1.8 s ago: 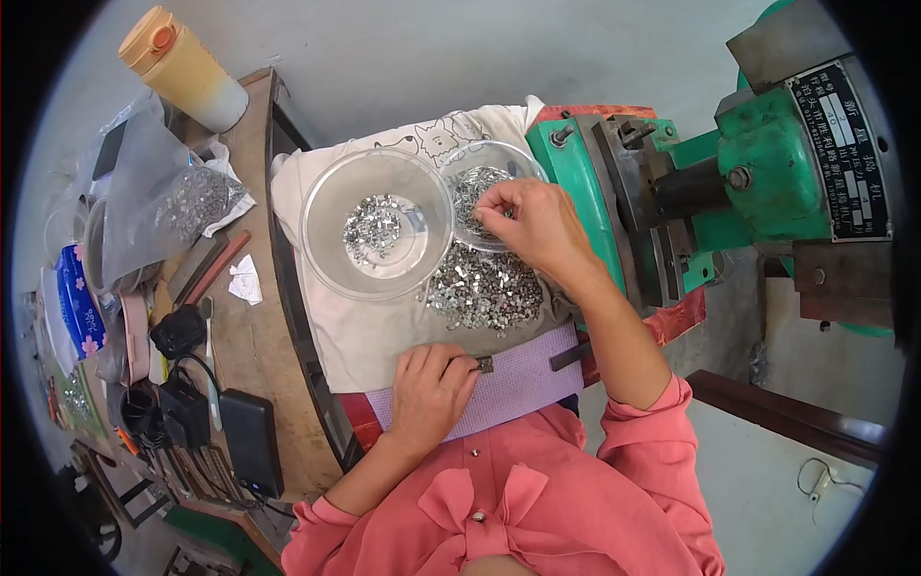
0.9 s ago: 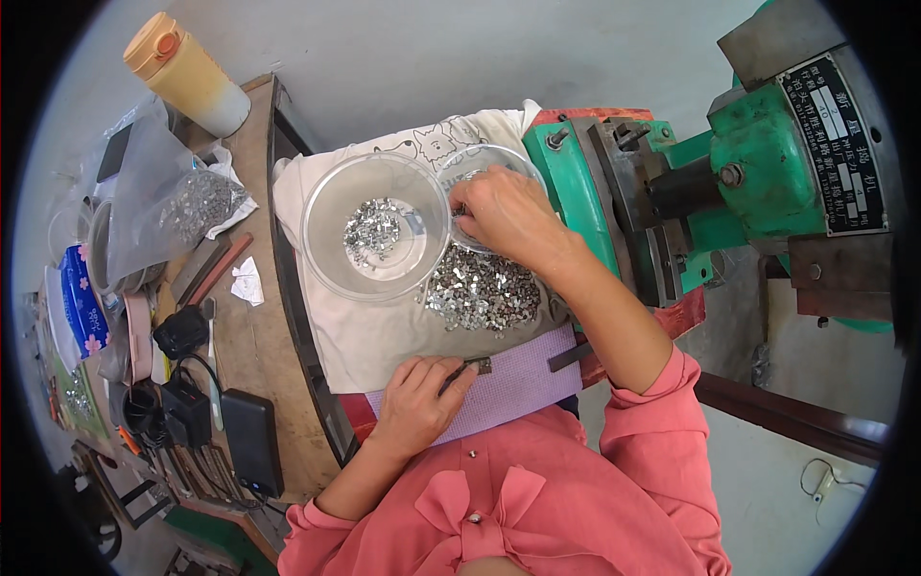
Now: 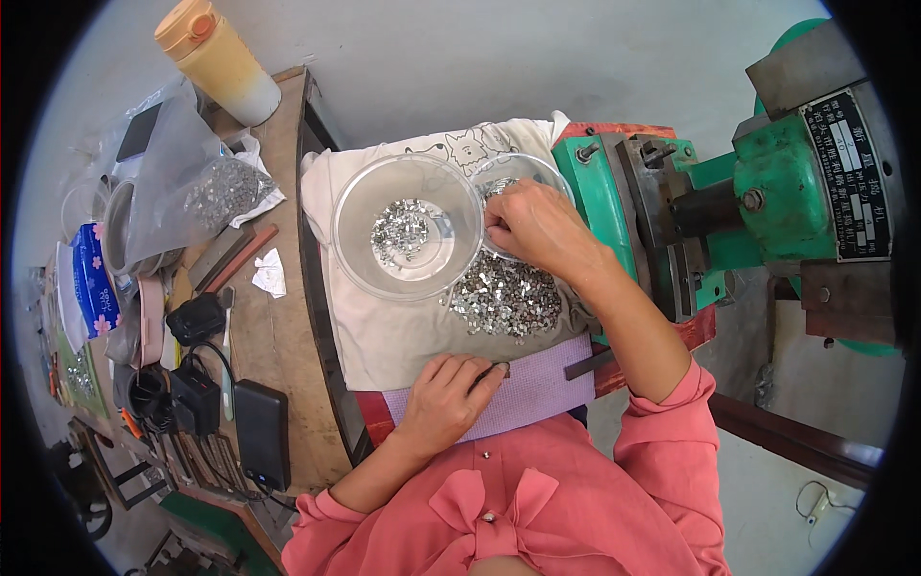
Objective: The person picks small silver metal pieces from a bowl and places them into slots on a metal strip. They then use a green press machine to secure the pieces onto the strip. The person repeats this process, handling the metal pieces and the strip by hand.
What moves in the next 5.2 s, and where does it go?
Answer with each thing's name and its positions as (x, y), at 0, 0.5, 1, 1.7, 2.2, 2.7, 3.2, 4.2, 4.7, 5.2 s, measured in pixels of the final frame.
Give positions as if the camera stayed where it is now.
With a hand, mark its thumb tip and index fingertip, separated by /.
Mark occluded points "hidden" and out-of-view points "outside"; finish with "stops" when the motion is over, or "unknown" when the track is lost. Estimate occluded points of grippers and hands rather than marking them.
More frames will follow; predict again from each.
pinch of small silver metal pieces: (491, 225) (500, 223) (549, 210) (550, 205) (545, 202) (543, 193) (548, 188) (546, 193) (559, 190) (542, 311)
left hand: (489, 386)/(500, 370) (472, 367)/(481, 348) (541, 238)/(535, 193) (539, 207)/(537, 205) (533, 207)/(524, 200) (540, 198)/(532, 195) (545, 197)/(541, 193) (539, 204)/(538, 199) (529, 236)/(534, 203) (458, 383)/(458, 373)
right hand: (498, 226)/(503, 220) (506, 227)/(509, 219) (548, 207)/(545, 208) (556, 196)/(546, 200) (551, 199)/(535, 186) (546, 194)/(535, 184) (554, 186)/(539, 190) (548, 184)/(541, 193) (557, 189)/(554, 196) (541, 306)/(537, 305)

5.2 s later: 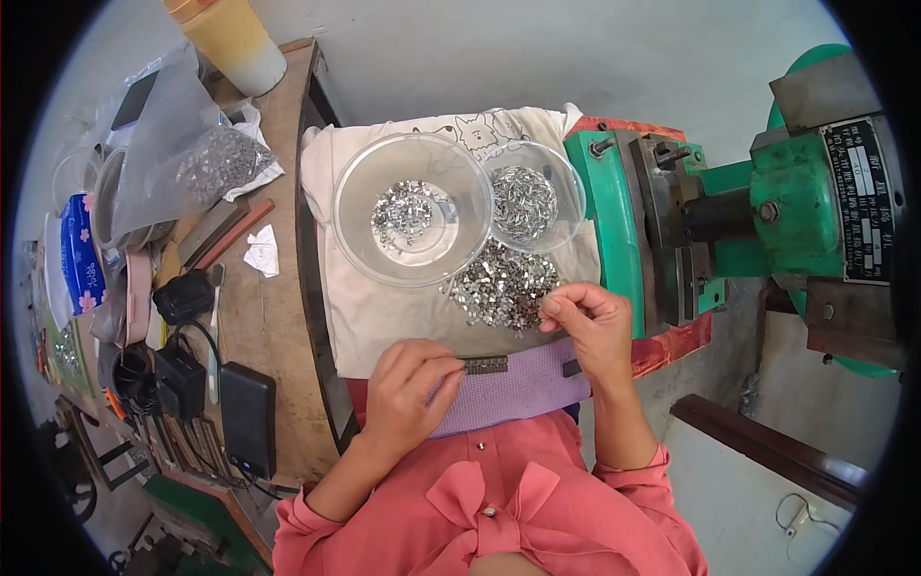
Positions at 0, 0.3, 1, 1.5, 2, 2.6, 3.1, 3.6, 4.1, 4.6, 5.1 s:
slotted metal strip: (475, 366) (490, 362) (473, 364) (468, 365) (475, 366) (456, 367) (433, 371) (432, 372) (438, 367) stops
pinch of small silver metal pieces: (544, 305) (534, 318) (484, 337) (473, 336) (506, 325) (459, 339) (428, 361) (424, 360) (431, 358) (434, 358) (441, 358)
left hand: (453, 375)/(454, 365) (482, 374)/(478, 364) (464, 378)/(458, 356) (451, 399)/(455, 375) (475, 395)/(494, 368) (428, 386)/(421, 359) (428, 382)/(423, 360) stops
right hand: (543, 300)/(539, 298) (536, 312)/(531, 309) (489, 337)/(490, 328) (479, 338)/(483, 330) (514, 326)/(515, 319) (467, 340)/(472, 332) (435, 365)/(439, 357) (432, 364)/(435, 353) (442, 365)/(443, 353) (446, 366)/(446, 353) (450, 367)/(452, 352)

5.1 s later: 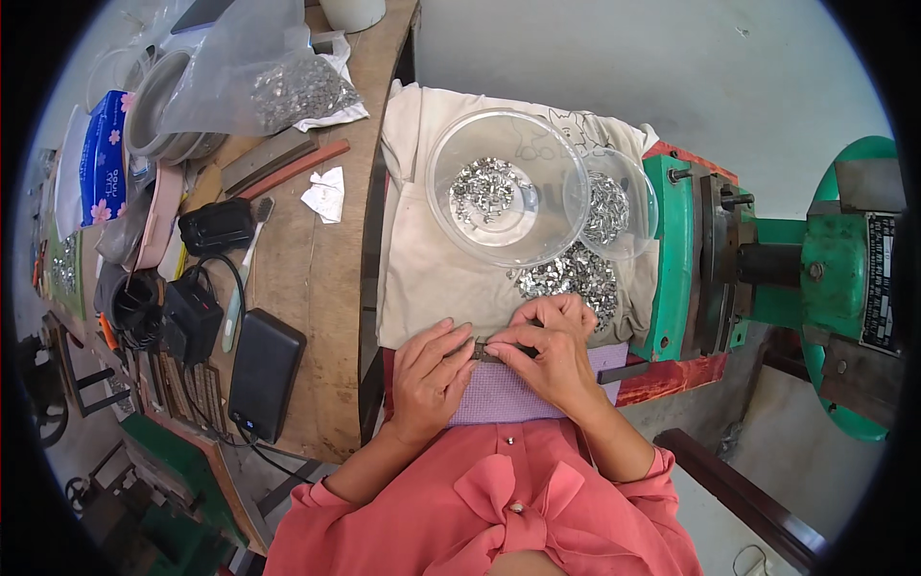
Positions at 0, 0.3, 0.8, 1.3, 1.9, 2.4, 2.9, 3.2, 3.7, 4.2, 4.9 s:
slotted metal strip: (482, 351) (481, 352) (489, 355) (495, 356) (495, 356) (499, 355) (498, 354) (500, 354) stops
pinch of small silver metal pieces: (485, 344) (485, 346) (501, 350) (507, 350) (512, 352) (523, 353) (522, 353) (536, 352) (541, 350) (538, 349) (546, 354)
right hand: (492, 355)/(497, 340) (492, 353)/(497, 342) (505, 356)/(512, 345) (512, 357)/(519, 346) (517, 359)/(522, 348) (527, 360)/(534, 347) (526, 360)/(534, 350) (540, 360)/(545, 351) (545, 359)/(549, 351) (541, 358)/(548, 350) (550, 361)/(555, 353)

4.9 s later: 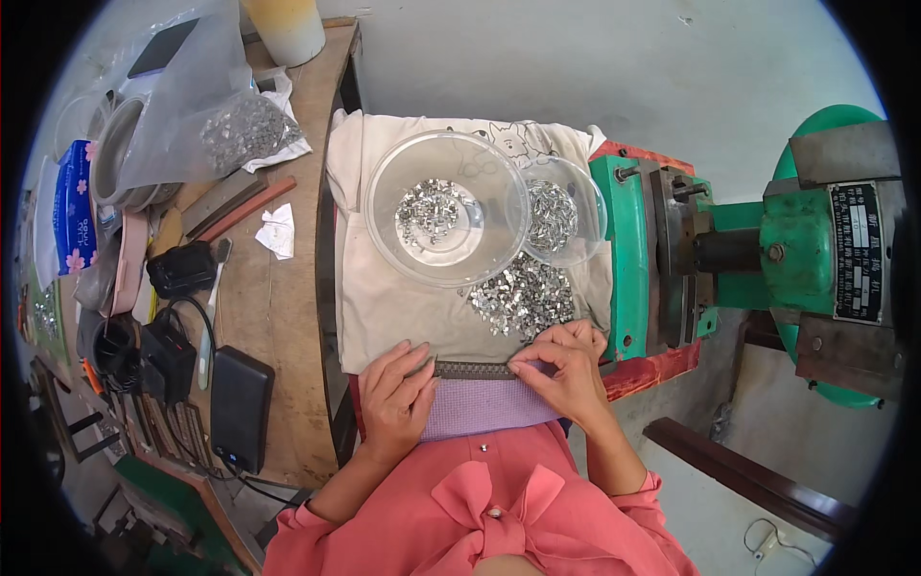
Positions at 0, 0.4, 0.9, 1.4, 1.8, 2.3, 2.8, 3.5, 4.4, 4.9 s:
pinch of small silver metal pieces: (509, 364) (508, 365) (520, 352) (484, 356) (443, 361) (474, 346) (464, 364) (564, 227) (515, 365) (513, 365)
right hand: (514, 370)/(519, 363) (513, 373)/(515, 364) (524, 358)/(527, 354) (488, 362)/(489, 355) (452, 366)/(454, 360) (480, 355)/(478, 348) (471, 371)/(474, 359) (571, 245)/(573, 235) (522, 368)/(523, 362) (520, 370)/(520, 360)

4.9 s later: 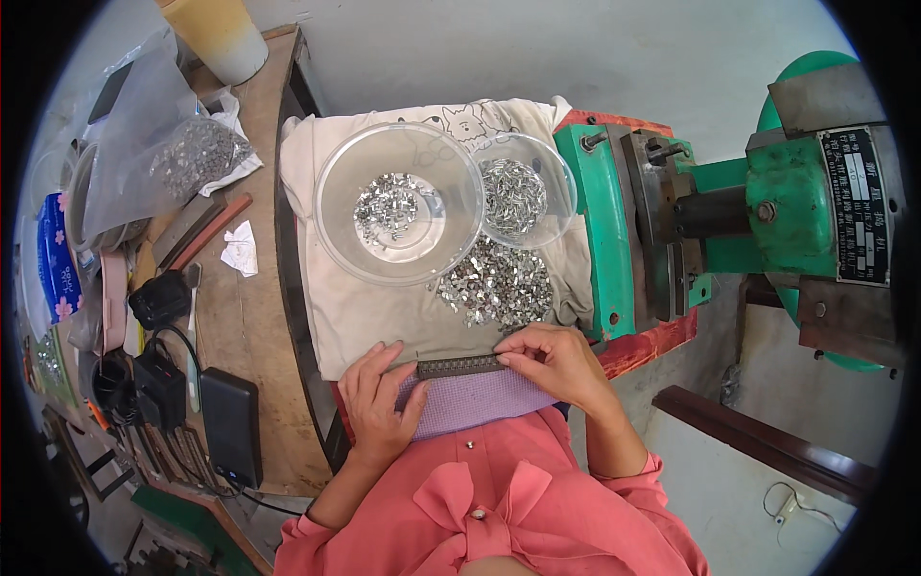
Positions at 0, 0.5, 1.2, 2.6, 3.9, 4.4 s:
flat dark metal bar: (599, 344) (599, 344) (595, 353) (469, 370) (476, 369) (486, 378)
left hand: (422, 388)/(409, 367) (421, 387)/(408, 367) (425, 385)/(411, 367) (422, 375)/(411, 374) (432, 393)/(422, 373) (428, 396)/(433, 377)
right hand: (504, 359)/(503, 349) (496, 358)/(497, 350) (551, 377)/(553, 366) (503, 376)/(500, 354) (508, 381)/(513, 364) (503, 384)/(505, 366)

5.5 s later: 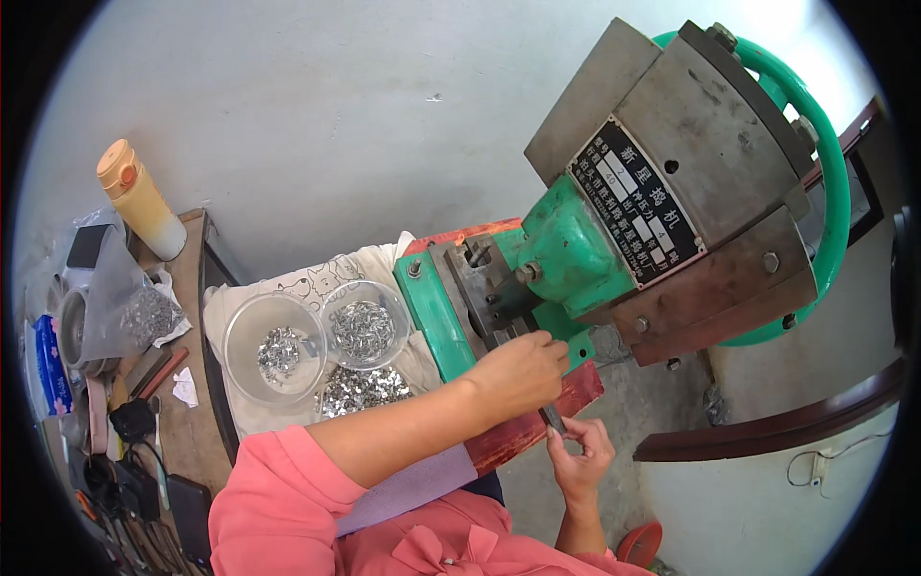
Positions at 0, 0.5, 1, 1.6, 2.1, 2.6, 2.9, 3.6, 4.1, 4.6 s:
slotted metal strip: (550, 416) (534, 396) (516, 336) (478, 339) (479, 332) (503, 339) (495, 333) stops
flat dark metal bar: (554, 418) (539, 399) (520, 334) (485, 336) (486, 330) (508, 337) (501, 331) stops
green press handwheel: (833, 173) (833, 173) (833, 173) (833, 173) (833, 173) (833, 173) (833, 173) (808, 96) (846, 197) (843, 203)
left hand: (532, 387)/(526, 382) (516, 403)/(530, 380) (502, 404)/(528, 368) (507, 403)/(531, 368) (507, 404)/(533, 370) (512, 404)/(515, 354) (510, 400)/(491, 328) (517, 399)/(493, 330) (508, 356)/(480, 289) (508, 354)/(481, 288)
right hand: (550, 431)/(563, 422) (531, 405)/(544, 392) (550, 355)/(549, 341) (548, 342)/(541, 344) (550, 340)/(539, 340) (548, 340)/(537, 338) (676, 357)/(688, 343) (828, 278)/(824, 259) (850, 209)/(834, 210) (844, 215)/(828, 218)

